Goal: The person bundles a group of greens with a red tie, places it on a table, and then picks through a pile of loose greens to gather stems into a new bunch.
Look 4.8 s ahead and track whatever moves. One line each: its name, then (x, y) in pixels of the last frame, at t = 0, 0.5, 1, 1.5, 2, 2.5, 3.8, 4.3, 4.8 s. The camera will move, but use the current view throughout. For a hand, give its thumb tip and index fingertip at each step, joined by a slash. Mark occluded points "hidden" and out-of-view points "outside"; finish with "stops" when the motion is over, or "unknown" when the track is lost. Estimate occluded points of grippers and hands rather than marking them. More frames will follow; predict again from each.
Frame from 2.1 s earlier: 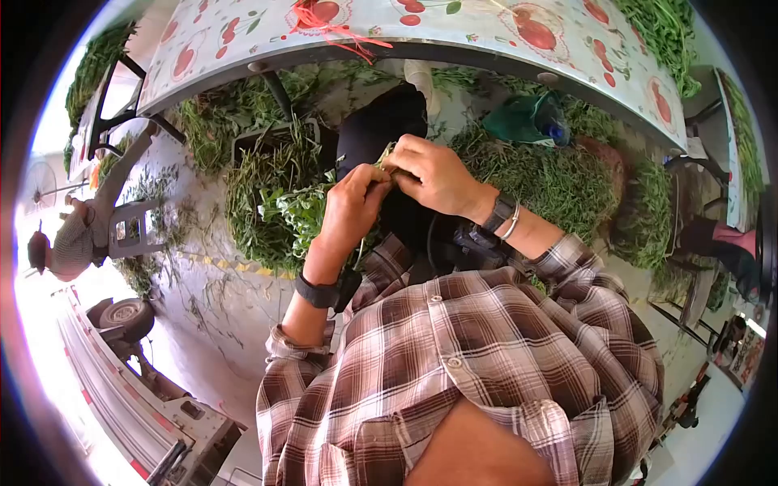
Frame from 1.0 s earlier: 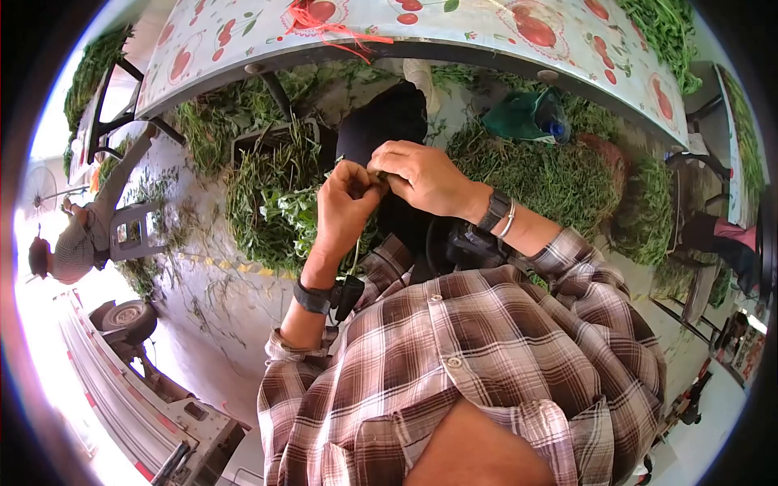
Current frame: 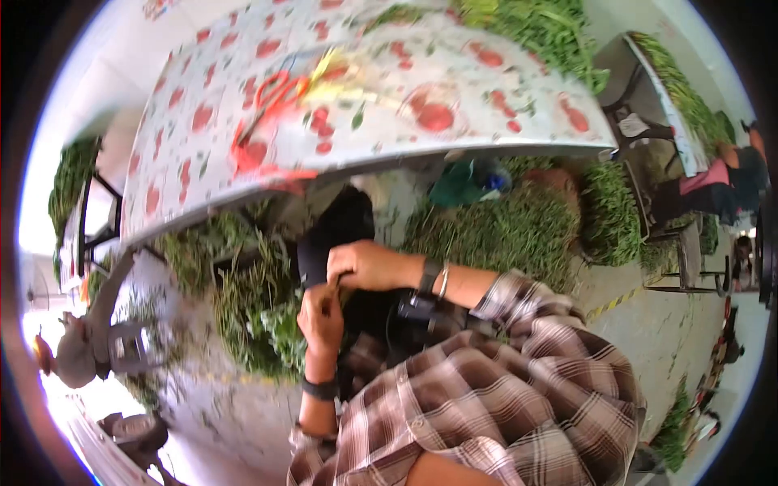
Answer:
bundle of greens with red tie: (298, 322) (294, 322) (298, 321) (301, 309) (230, 339) (244, 346) (292, 336) stops
left hand: (332, 291)/(329, 292) (333, 292)/(327, 299) (340, 302)/(329, 297) (321, 303)/(291, 279) (218, 340)/(182, 317) (220, 357)/(204, 326) (291, 321)/(276, 300) (286, 320)/(273, 297) (269, 329)/(252, 292)
right hand: (345, 286)/(336, 286) (344, 282)/(343, 277) (349, 277)/(347, 274) (354, 254)/(345, 243) (288, 340)/(241, 274) (301, 355)/(248, 315) (276, 305)/(275, 302) (287, 310)/(283, 305) (298, 308)/(291, 304)

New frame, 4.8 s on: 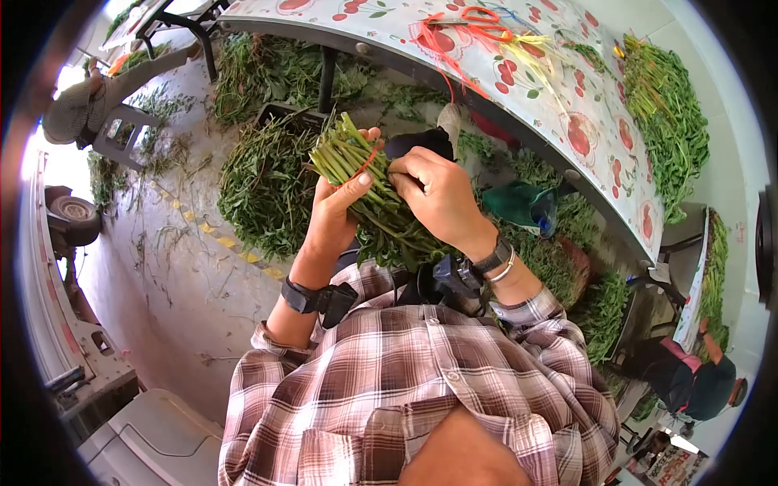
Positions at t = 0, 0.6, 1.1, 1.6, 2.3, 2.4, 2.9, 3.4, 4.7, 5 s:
bundle of greens with red tie: (379, 200) (392, 206) (396, 207) (401, 209) (402, 211) (404, 212) (406, 214) (414, 216) (416, 212) (401, 184)
left hand: (370, 173)/(365, 134) (389, 186)/(392, 157) (400, 197)/(400, 167) (398, 200)/(400, 166) (402, 197)/(403, 166) (402, 196)/(404, 164) (406, 195)/(404, 166) (418, 204)/(416, 173) (431, 205)/(428, 161) (390, 136)/(395, 114)
right hand: (399, 179)/(398, 171) (396, 168)/(403, 142) (400, 158)/(405, 148) (403, 154)/(404, 147) (419, 161)/(411, 148) (423, 166)/(415, 151) (426, 182)/(416, 167) (434, 164)/(431, 155) (463, 178)/(425, 91) (418, 242)/(417, 162)

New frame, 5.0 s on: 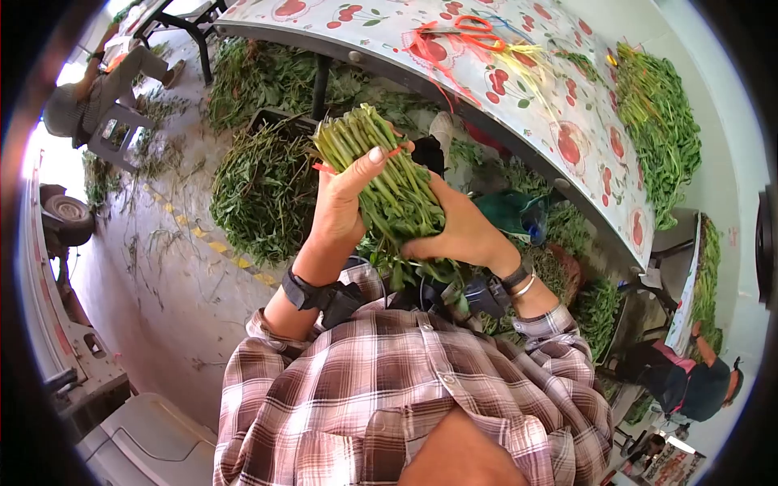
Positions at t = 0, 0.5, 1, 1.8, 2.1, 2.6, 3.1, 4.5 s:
bundle of greens with red tie: (391, 194) (423, 188) (438, 162) (558, 170) (577, 175) (648, 194) (649, 158) (647, 156)
left hand: (380, 148)/(386, 125) (432, 170)/(432, 147) (459, 139)/(442, 116) (470, 181)/(474, 157) (474, 180)/(480, 159) (418, 181)/(422, 171) (399, 183)/(400, 176) (399, 185)/(399, 181)
right hand: (407, 252)/(407, 172) (433, 234)/(421, 182) (445, 211)/(451, 155) (542, 212)/(554, 191) (568, 207)/(578, 174) (649, 227)/(664, 193) (665, 180)/(670, 151) (650, 167)/(663, 156)

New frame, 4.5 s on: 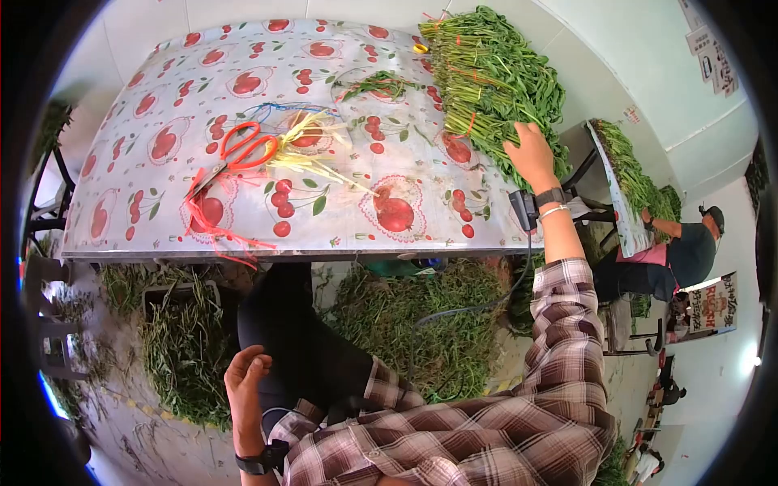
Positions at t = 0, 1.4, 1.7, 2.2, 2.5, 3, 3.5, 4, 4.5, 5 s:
bundle of greens with red tie: (498, 136) (481, 156) stops
thick green stem: hidden hidden hidden (202, 374) (200, 384) (179, 397) (212, 393) (224, 372) stops
left hand: (259, 359)/(261, 349) (210, 386)/(208, 382) (219, 389)/(215, 387) (216, 389)/(208, 386) (206, 393)/(201, 387) (181, 411)/(179, 399) (215, 419)/(211, 402) (207, 383)/(206, 374) (224, 362)/(219, 357) (199, 370)/(195, 366)
right hand: (508, 145)/(516, 122) (327, 228)/(340, 233) (328, 220)/(343, 225) (318, 226)/(337, 232) (315, 229)/(333, 234) (314, 228)/(333, 232) (232, 369)/(222, 342) (205, 346)/(215, 363) (203, 345)/(217, 364) (200, 349)/(204, 365)

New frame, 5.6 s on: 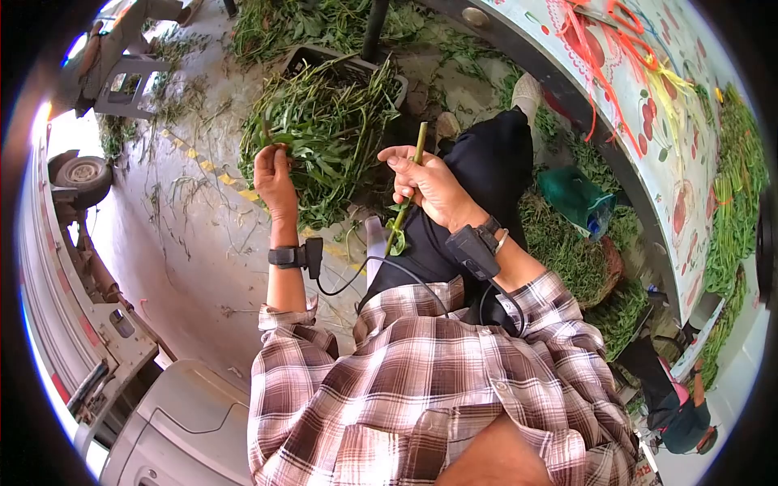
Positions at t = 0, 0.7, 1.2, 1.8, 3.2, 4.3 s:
leafy pale stem: (292, 146) (322, 158) (395, 169) (389, 166) (409, 182) (404, 190)
left hand: (280, 150)/(279, 145) (304, 157)/(308, 154) (385, 187)/(385, 178) (342, 173)/(336, 149) (408, 192)/(397, 166) (359, 161)/(354, 147)
right hand: (393, 159)/(384, 158) (387, 166)/(379, 162) (398, 159)/(389, 163) (416, 149)/(399, 153) (425, 150)/(391, 163) (411, 152)/(408, 175)

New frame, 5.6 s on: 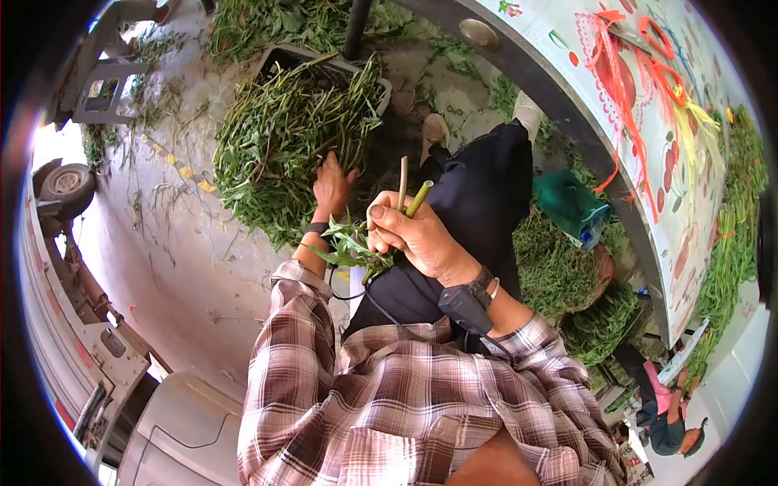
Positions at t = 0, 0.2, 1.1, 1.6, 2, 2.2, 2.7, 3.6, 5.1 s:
handful of leafy green stems: hidden hidden (337, 145) (337, 153) (340, 148) (339, 147) (293, 163) (258, 172) (305, 171)
left hand: (352, 173)/(330, 152) (349, 175)/(331, 150) (355, 171)/(338, 151) (343, 165)/(331, 150) (347, 165)/(336, 150) (348, 163)/(336, 152) (310, 165)/(307, 155) (272, 171)/(271, 166) (323, 181)/(314, 167)

